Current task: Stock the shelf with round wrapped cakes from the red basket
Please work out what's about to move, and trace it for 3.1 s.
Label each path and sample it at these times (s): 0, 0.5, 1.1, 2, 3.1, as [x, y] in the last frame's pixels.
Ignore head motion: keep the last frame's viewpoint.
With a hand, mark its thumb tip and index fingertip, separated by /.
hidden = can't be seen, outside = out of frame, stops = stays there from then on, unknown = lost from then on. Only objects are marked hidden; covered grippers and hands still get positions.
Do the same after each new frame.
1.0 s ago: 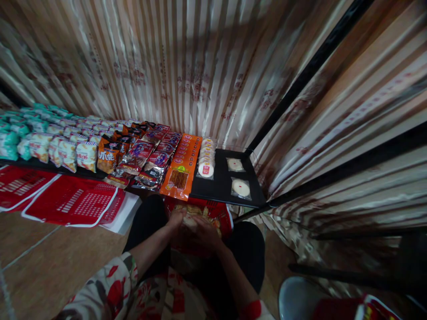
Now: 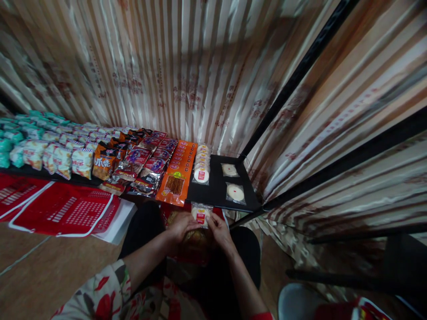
round wrapped cake with red label: [201, 216] [203, 203] [203, 188] [203, 181] [202, 181]
right hand: [207, 217]/[202, 212] [210, 206]/[207, 203] [210, 189]/[209, 187] [208, 183]/[208, 182] [208, 184]/[209, 180]

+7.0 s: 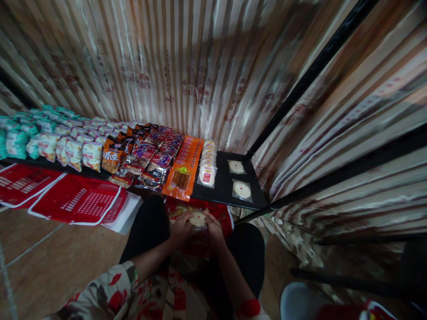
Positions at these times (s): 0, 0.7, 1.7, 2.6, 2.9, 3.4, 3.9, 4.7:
round wrapped cake with red label: [197, 220] [200, 220] [208, 212] [208, 213] [207, 212] [208, 206] [210, 191] [208, 183]
left hand: [188, 223]/[195, 217] [196, 216]/[197, 215] [199, 212]/[198, 211] [199, 214]/[203, 210] [201, 212]/[205, 209] [202, 203]/[206, 196] [200, 190]/[202, 182] [202, 195]/[207, 190]
right hand: [205, 218]/[203, 213] [209, 208]/[204, 217] [213, 212]/[208, 217] unknown

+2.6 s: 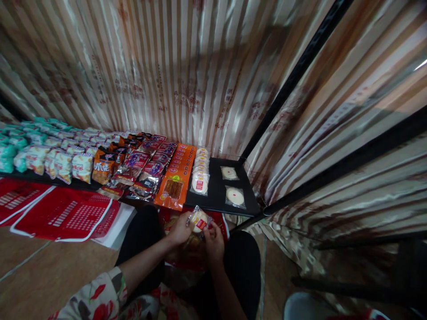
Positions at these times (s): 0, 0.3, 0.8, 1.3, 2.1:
round wrapped cake with red label: [200, 221] [200, 220] [200, 214] [202, 199] [200, 190]
left hand: [192, 224]/[195, 219] [193, 221]/[197, 217] [194, 211]/[198, 204] [192, 198]/[194, 190] [194, 203]/[200, 197]

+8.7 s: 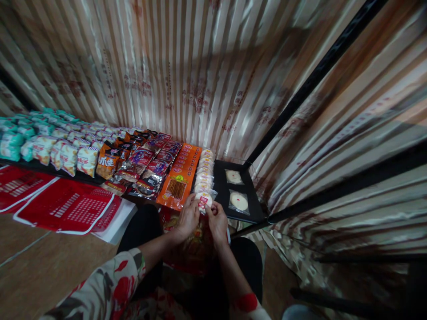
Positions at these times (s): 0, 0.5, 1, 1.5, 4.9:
round wrapped cake with red label: [204, 201] [203, 198] [203, 197] [202, 192] [201, 191]
left hand: [196, 207]/[202, 202] [195, 210]/[202, 200] [197, 209]/[202, 197] [198, 205]/[202, 194] [178, 233]/[183, 237]
right hand: [207, 205]/[210, 203] [207, 201]/[210, 200] [207, 199]/[210, 198] [207, 197]/[209, 195] [180, 247]/[175, 241]

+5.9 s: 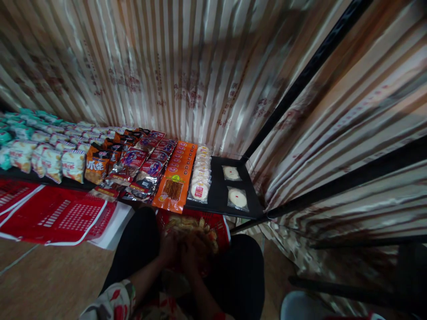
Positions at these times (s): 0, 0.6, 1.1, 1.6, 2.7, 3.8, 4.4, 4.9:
round wrapped cake with red label: hidden hidden [191, 233] [194, 234] [201, 206] [200, 196] stops
left hand: [176, 239]/[179, 238] [182, 233]/[183, 237] [187, 228]/[189, 225] [187, 231]/[187, 219] [193, 206]/[192, 199] [193, 202]/[194, 190] [196, 204]/[199, 202] [197, 202]/[199, 199]

